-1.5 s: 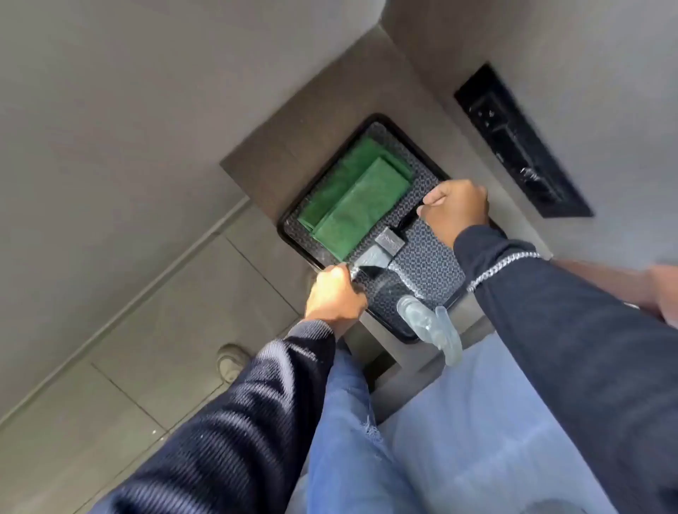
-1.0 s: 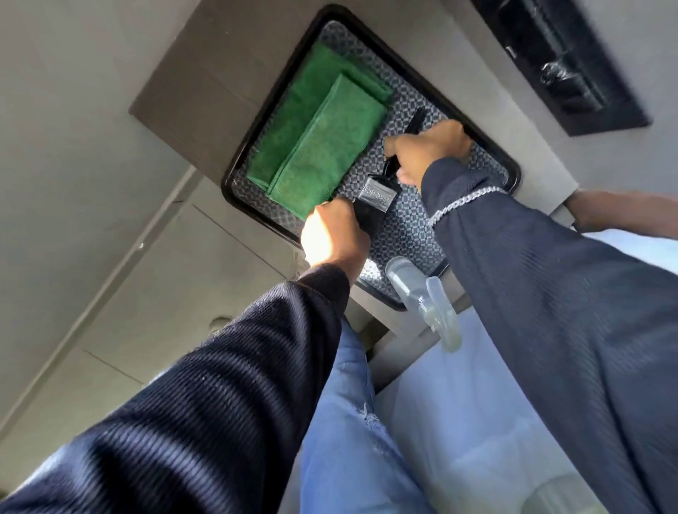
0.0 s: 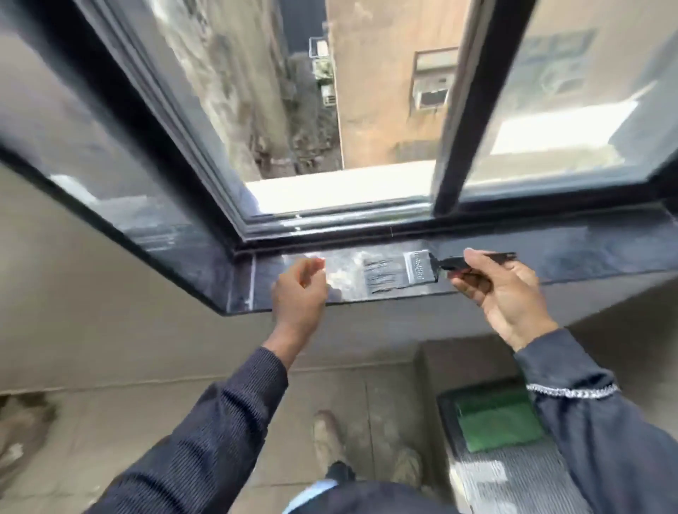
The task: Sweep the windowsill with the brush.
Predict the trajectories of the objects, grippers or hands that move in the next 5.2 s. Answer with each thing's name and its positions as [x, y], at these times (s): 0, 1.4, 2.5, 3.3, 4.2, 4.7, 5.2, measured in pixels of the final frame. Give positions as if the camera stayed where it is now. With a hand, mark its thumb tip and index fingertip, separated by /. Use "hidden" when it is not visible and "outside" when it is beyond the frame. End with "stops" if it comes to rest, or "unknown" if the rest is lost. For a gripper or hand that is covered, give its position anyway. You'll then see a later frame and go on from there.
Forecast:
black paintbrush with metal band: [421, 267] [337, 198] [285, 192] [331, 198] [481, 237] [528, 253] [530, 253]
left hand: [321, 273]/[326, 267] [282, 283]/[263, 260] [291, 285]/[269, 260] [292, 284]/[269, 258] [432, 237]/[431, 237] [477, 256]/[481, 250] [513, 405]/[512, 399]
right hand: [464, 254]/[469, 258] [326, 191]/[329, 191] [293, 159]/[294, 161] [320, 181]/[322, 183] [530, 227]/[542, 231] [560, 243]/[569, 255] [563, 413]/[573, 420]

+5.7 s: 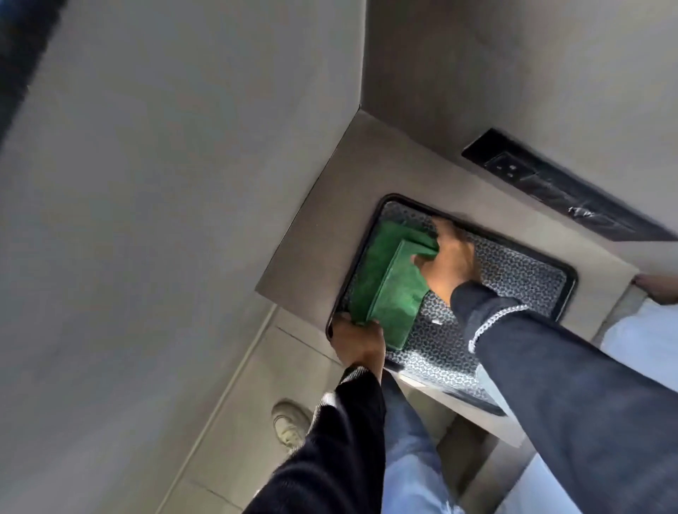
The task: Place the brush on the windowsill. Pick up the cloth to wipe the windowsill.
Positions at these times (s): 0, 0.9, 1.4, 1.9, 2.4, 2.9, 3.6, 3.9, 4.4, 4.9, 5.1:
folded green cloth: [392, 283] hidden hidden outside outside outside hidden hidden outside outside outside

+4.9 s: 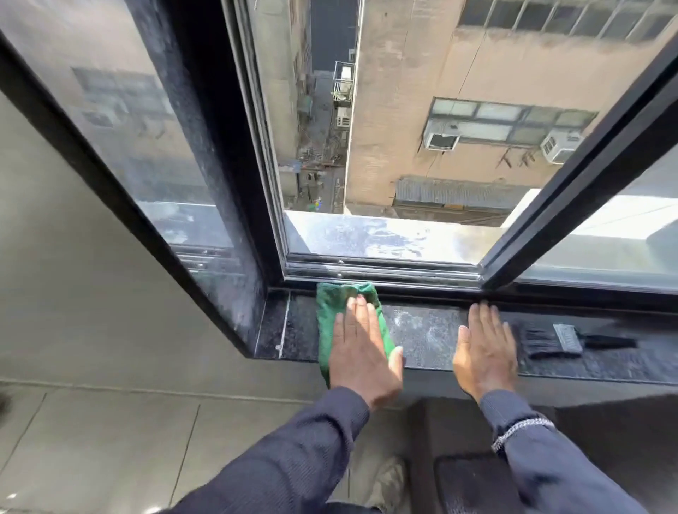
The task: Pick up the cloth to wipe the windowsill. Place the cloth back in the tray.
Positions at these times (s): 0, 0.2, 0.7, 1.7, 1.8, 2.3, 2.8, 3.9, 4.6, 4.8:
black paintbrush with metal band: [568, 339] [568, 339] [568, 339] [568, 339] [568, 339] [568, 339] [568, 339] [568, 339] [568, 339] [597, 324]
folded green cloth: [353, 329] [389, 330] [397, 339] [441, 344] [415, 346] [495, 347] [383, 355] [495, 503] [535, 494] [535, 494]
left hand: [397, 344]/[364, 302] [431, 351]/[407, 307] [323, 326]/[291, 295] [323, 327]/[293, 296] [323, 327]/[292, 295] [321, 327]/[292, 296] [329, 340]/[330, 326] [473, 501]/[468, 493] [624, 374]/[636, 376] [588, 329]/[578, 309]
right hand: [466, 329]/[478, 308] [468, 331]/[478, 309] [336, 331]/[346, 301] [403, 328]/[413, 305] [375, 344]/[376, 316] [467, 326]/[482, 309] [361, 349]/[358, 332] [522, 502]/[526, 490] outside [673, 310]/[677, 332]

